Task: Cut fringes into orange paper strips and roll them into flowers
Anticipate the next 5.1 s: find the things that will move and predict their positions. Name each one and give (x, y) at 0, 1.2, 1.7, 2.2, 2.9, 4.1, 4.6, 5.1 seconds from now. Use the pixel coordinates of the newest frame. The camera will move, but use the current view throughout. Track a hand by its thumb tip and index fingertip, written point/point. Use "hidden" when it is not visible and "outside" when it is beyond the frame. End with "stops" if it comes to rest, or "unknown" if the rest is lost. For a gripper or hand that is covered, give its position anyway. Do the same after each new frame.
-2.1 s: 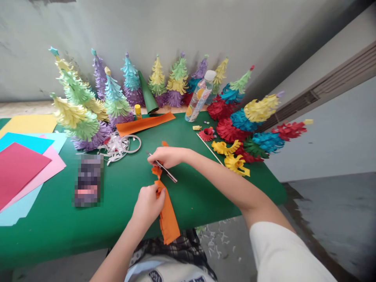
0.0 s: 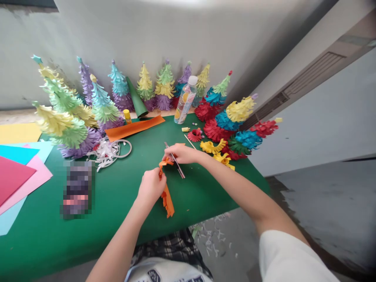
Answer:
fringed orange paper strip: (164, 180) (163, 127) (157, 132) (159, 143) (162, 163) (163, 159) (158, 161) (162, 159)
silver craft knife: (175, 161) (186, 124) (177, 132) (181, 149) (184, 174) (177, 139) (170, 150) (165, 166)
left hand: (161, 173)/(162, 179) (238, 233)/(238, 231) (233, 235)/(241, 235) (143, 156)/(147, 154) (142, 183)/(149, 165) (150, 173)/(153, 165) (129, 150)/(133, 145) (136, 133)/(134, 127)
right hand: (173, 159)/(173, 161) (175, 121)/(186, 120) (171, 130)/(179, 131) (171, 140)/(179, 147) (176, 170)/(170, 162) (166, 133)/(167, 133) (160, 155)/(165, 152) (160, 163)/(158, 164)

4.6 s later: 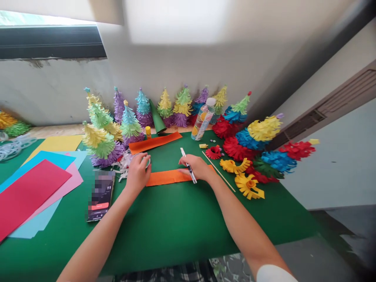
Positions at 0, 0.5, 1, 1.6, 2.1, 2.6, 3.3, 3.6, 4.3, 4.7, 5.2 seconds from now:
fringed orange paper strip: (176, 176) (179, 174) (180, 168) (165, 146) (166, 143) stops
folded orange paper strip: (156, 142) (158, 142) (162, 130) (167, 197) (169, 175) (175, 185) (184, 201) (181, 203) (182, 204) (181, 198) (181, 197)
silver craft knife: (189, 166) (183, 182) (187, 174) (164, 149) (218, 145) (186, 169) (181, 173) (178, 176) (177, 169) (189, 162) (186, 163)
left hand: (149, 163)/(153, 158) (156, 147)/(154, 142) (142, 150)/(143, 153) (128, 214)/(134, 215) (149, 196)/(155, 194) (189, 213)/(179, 197) (198, 254)/(194, 225) (188, 234)/(190, 221) (177, 192)/(177, 183) (178, 191)/(177, 175) (178, 194)/(178, 174)
right hand: (178, 170)/(183, 167) (178, 178)/(176, 179) (182, 167)/(177, 168) (161, 145)/(157, 144) (199, 135)/(210, 146) (179, 171)/(180, 167) (172, 182)/(175, 172) (170, 181)/(168, 171) (169, 172)/(166, 156) (179, 158)/(184, 162) (177, 164)/(182, 164)

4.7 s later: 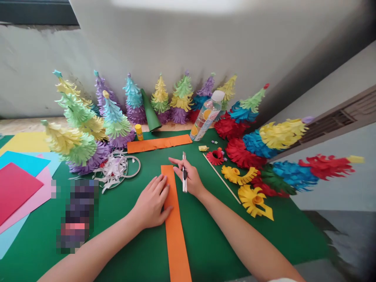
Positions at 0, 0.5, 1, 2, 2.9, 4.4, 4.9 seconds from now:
folded orange paper strip: (173, 218) (173, 219) (173, 218) (174, 223) (166, 217) (167, 216) (173, 217)
silver craft knife: (184, 172) (181, 171) (179, 173) (176, 175) (183, 174) (185, 175) (183, 170)
left hand: (170, 206)/(170, 186) (171, 209)/(171, 184) (167, 196)/(170, 180) (167, 189)/(169, 176) (168, 178)/(163, 170) (173, 182)/(165, 173) (173, 197)/(174, 185)
right hand: (173, 167)/(179, 172) (171, 172)/(177, 172) (171, 175)/(177, 174) (168, 178)/(175, 175) (170, 170)/(182, 172) (169, 169)/(182, 173) (171, 165)/(181, 170)

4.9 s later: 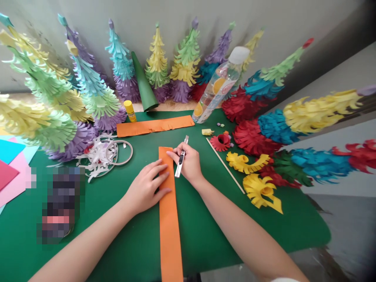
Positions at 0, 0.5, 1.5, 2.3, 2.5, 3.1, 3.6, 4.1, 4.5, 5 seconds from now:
folded orange paper strip: (169, 209) (171, 210) (174, 210) (173, 211) (174, 211) (175, 210) (174, 208) (171, 200) (172, 202) (164, 216)
silver craft knife: (182, 157) (181, 154) (180, 153) (177, 154) (177, 155) (172, 152) (169, 148) (168, 148) (168, 148) (169, 158)
left hand: (169, 187)/(171, 174) (171, 196)/(173, 173) (172, 199)/(175, 174) (171, 201)/(174, 177) (169, 199)/(173, 178) (169, 197)/(171, 178) (169, 197)/(167, 171) (175, 251)/(183, 224) outside (163, 184)/(163, 168)
right hand: (168, 151)/(180, 157) (168, 150)/(180, 154) (169, 151)/(177, 155) (170, 151)/(173, 155) (169, 151)/(173, 155) (156, 153)/(168, 151) (155, 144)/(166, 148) (155, 144)/(166, 148) (155, 144)/(166, 148) (154, 152)/(165, 157)

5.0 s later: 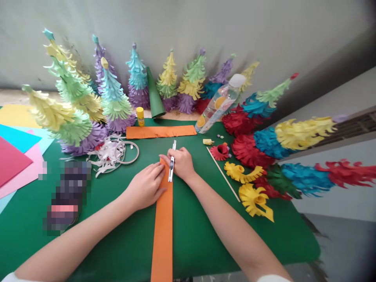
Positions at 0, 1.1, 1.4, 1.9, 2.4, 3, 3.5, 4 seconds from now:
folded orange paper strip: (164, 214) (165, 199) stops
silver craft knife: (172, 161) (185, 157) (185, 156) (185, 157) (185, 157) (186, 159) (188, 159) (190, 158)
right hand: (159, 154)/(169, 160) (167, 159)/(168, 160) (167, 159)/(168, 160) (167, 160)/(168, 161) (167, 160)/(169, 161) (168, 160)/(169, 161) (172, 161)/(172, 162) (174, 160)/(175, 163)

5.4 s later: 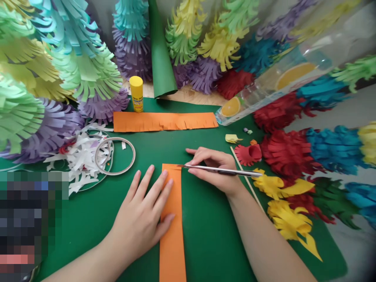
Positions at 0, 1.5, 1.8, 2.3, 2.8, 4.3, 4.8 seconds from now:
silver craft knife: (222, 170) (210, 177) (211, 178) (214, 178) (219, 177) (216, 176) (216, 175)
left hand: (175, 211)/(173, 182) (171, 209)/(173, 185) (174, 209)/(172, 185) (173, 209)/(171, 185) (173, 210)/(172, 185) (170, 208)/(173, 187) (171, 211)/(175, 191)
right hand: (188, 170)/(190, 166) (180, 176)/(181, 178) (181, 176)/(182, 178) (184, 176)/(184, 178) (188, 176)/(190, 179) (187, 174)/(188, 176) (184, 177)/(187, 176)

